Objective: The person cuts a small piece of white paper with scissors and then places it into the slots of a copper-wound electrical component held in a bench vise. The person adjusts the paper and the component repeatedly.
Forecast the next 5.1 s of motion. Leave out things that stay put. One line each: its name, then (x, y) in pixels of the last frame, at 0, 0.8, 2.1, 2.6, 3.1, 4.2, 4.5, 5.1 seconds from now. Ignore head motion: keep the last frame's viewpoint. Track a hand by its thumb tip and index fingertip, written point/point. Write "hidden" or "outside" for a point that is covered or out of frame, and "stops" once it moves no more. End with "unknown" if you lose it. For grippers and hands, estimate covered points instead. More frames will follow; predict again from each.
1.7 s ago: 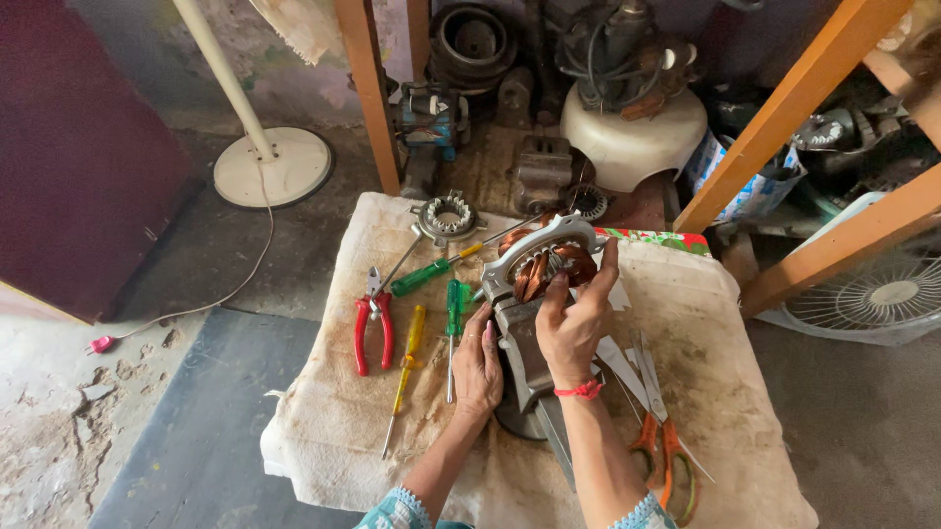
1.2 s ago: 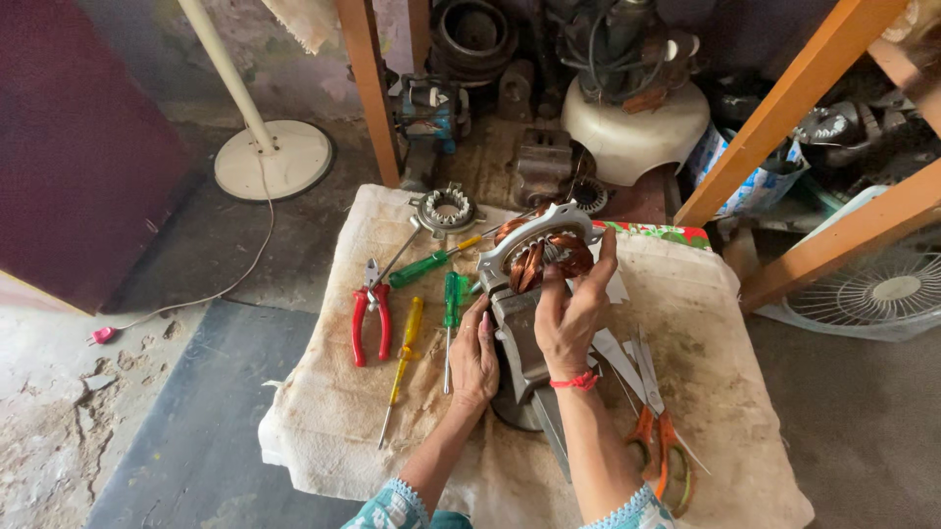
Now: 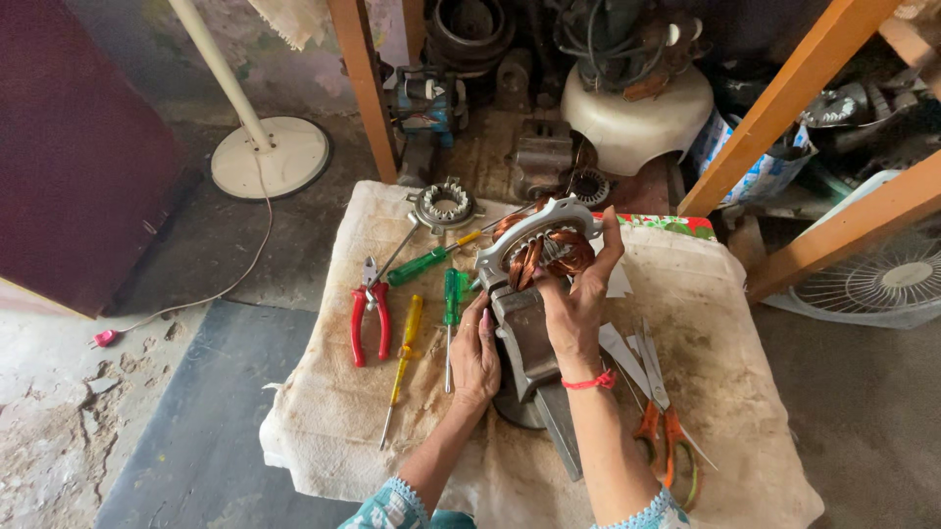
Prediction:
left hand: (484, 314)/(486, 296) (485, 314)/(487, 296) (472, 269)/(470, 231) (480, 260)/(497, 231) (497, 259)/(497, 234) (457, 218)/(434, 195) (440, 227)/(426, 238) (458, 213)/(457, 214)
right hand: (529, 268)/(608, 210) (530, 273)/(613, 207) (527, 337)/(544, 277) (525, 331)/(549, 279) (525, 324)/(559, 275) (598, 331)/(594, 311) (600, 327)/(590, 320) (589, 323)/(581, 323)

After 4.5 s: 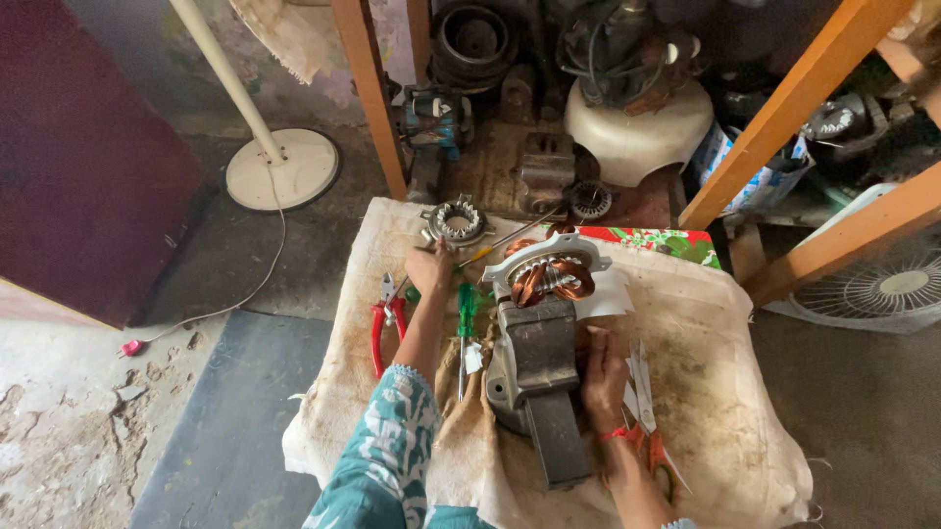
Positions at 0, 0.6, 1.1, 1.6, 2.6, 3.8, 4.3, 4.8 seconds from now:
small slotted stator ring without windings: (457, 222) (459, 215) (538, 181) (579, 204) (616, 181) (593, 181) stops
left hand: (445, 237)/(431, 248) (462, 222)/(461, 223) (510, 202)/(512, 202) (543, 223)/(537, 226) (506, 273)/(505, 270) (462, 294)/(479, 278) (473, 306)/(486, 287) (487, 297)/(489, 277)
right hand: (599, 333)/(590, 326) (590, 330)/(582, 329) (611, 215)/(598, 215) (597, 243)/(596, 251) (628, 191)/(623, 204) (634, 292)/(621, 279) (597, 299)/(572, 298) (584, 297)/(557, 290)

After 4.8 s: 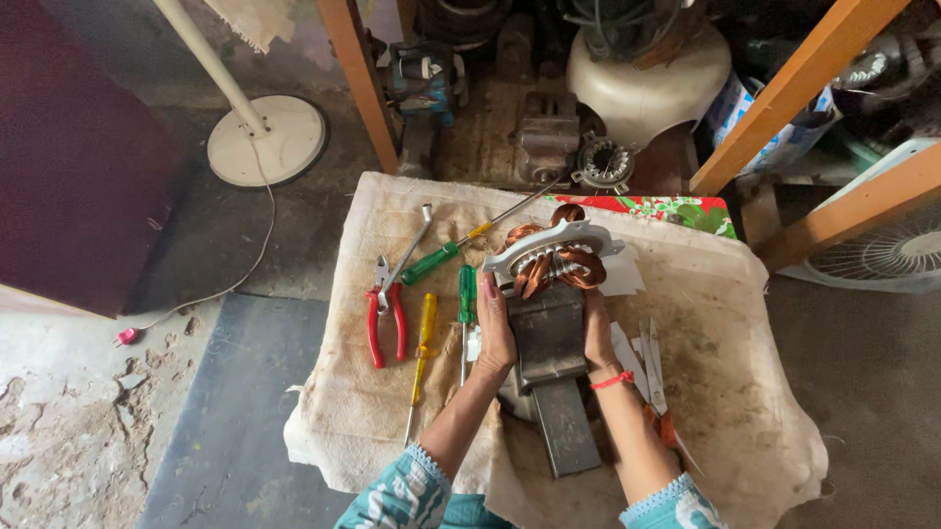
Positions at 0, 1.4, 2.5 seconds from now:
left hand: (490, 290)/(491, 266) (473, 247)/(509, 241) (485, 254)/(490, 240)
right hand: (593, 285)/(564, 278) (568, 319)/(573, 269) (545, 313)/(551, 270)

